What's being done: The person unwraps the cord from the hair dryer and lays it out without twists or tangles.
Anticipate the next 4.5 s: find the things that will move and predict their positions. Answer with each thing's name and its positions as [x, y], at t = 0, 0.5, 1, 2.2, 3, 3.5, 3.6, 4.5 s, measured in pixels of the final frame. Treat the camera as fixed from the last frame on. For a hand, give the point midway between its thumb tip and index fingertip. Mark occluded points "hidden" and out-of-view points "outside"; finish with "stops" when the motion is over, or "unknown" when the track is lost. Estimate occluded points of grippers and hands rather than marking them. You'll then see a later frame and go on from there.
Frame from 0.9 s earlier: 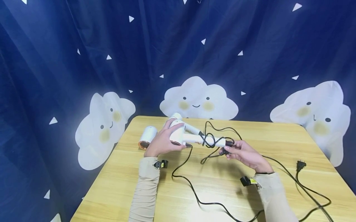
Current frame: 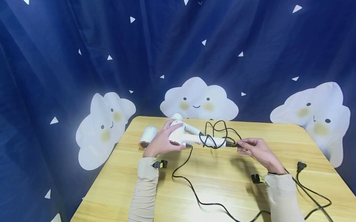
black power cord with plug: [239, 146] [243, 136] [246, 132] [244, 135] [241, 145] [239, 148] [240, 148] [239, 144]
right hand: [238, 144] [243, 136] [246, 132] [244, 135] [240, 142] [236, 146] stops

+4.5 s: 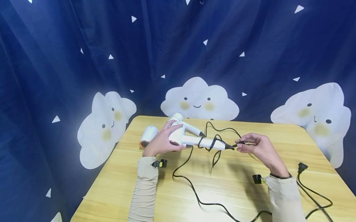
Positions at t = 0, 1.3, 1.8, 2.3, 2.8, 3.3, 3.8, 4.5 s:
black power cord with plug: [240, 144] [237, 132] [230, 136] [226, 144] [228, 146] [231, 147] [227, 149] [235, 148]
right hand: [238, 145] [235, 132] [232, 134] [226, 144] [224, 148] [223, 150] [223, 153] [231, 150]

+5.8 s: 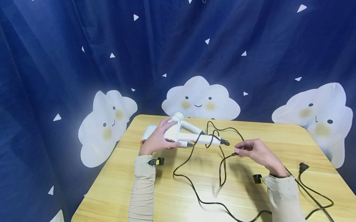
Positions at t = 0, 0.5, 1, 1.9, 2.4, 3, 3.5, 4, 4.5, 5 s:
black power cord with plug: [237, 153] [236, 153] [235, 150] [238, 136] [239, 130] [233, 139] [227, 154] [232, 156] [235, 148] [238, 142]
right hand: [235, 151] [234, 152] [233, 150] [239, 136] [240, 131] [231, 140] [227, 153] [227, 159] [229, 151] [234, 142]

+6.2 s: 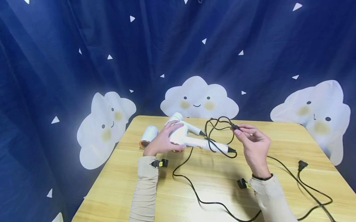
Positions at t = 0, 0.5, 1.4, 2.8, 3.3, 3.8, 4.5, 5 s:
white hair dryer: [190, 141] [188, 138] [182, 128] [177, 123] [180, 124] [184, 126] [189, 127] [194, 128]
black power cord with plug: [236, 128] [214, 149] [218, 158] [253, 149] [238, 143] [242, 140] [223, 140] [208, 149]
left hand: [183, 136] [181, 132] [172, 126] [166, 123] [169, 122] [174, 123] [178, 124] [182, 124]
right hand: [237, 131] [217, 152] [216, 159] [250, 149] [237, 139] [246, 140] [218, 143] [203, 153]

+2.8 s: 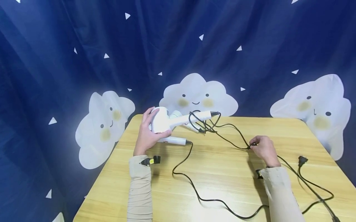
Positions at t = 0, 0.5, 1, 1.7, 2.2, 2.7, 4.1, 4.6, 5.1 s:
white hair dryer: [175, 121] [178, 122] [183, 124] [187, 126] [192, 126] [191, 126] [189, 126] stops
black power cord with plug: [253, 146] [237, 140] [240, 138] [221, 138] [207, 147] [209, 147] [223, 145] [224, 145] [249, 162]
left hand: [164, 121] [167, 121] [172, 122] [176, 122] [180, 122] [180, 122] [177, 121] stops
right hand: [250, 146] [236, 137] [245, 138] [216, 141] [201, 151] [203, 148] [205, 146] [207, 147] [218, 135]

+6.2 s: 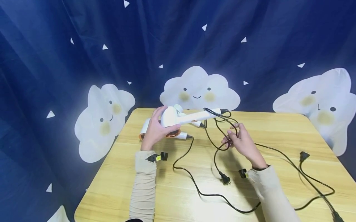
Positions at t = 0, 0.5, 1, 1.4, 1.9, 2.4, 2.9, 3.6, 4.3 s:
white hair dryer: [184, 119] [189, 122] [191, 123] [191, 121] [196, 124] [198, 123] [185, 119] [169, 119] [171, 115]
black power cord with plug: [225, 179] [218, 179] [219, 180] [217, 193] [220, 194] [215, 191] [222, 182] [222, 167] [224, 171]
left hand: [172, 116] [178, 118] [180, 118] [178, 117] [183, 119] [182, 114] [168, 113] [152, 113] [152, 111]
right hand: [228, 131] [227, 143] [228, 144] [220, 141] [226, 120] [227, 121] [241, 123] [267, 120] [238, 126]

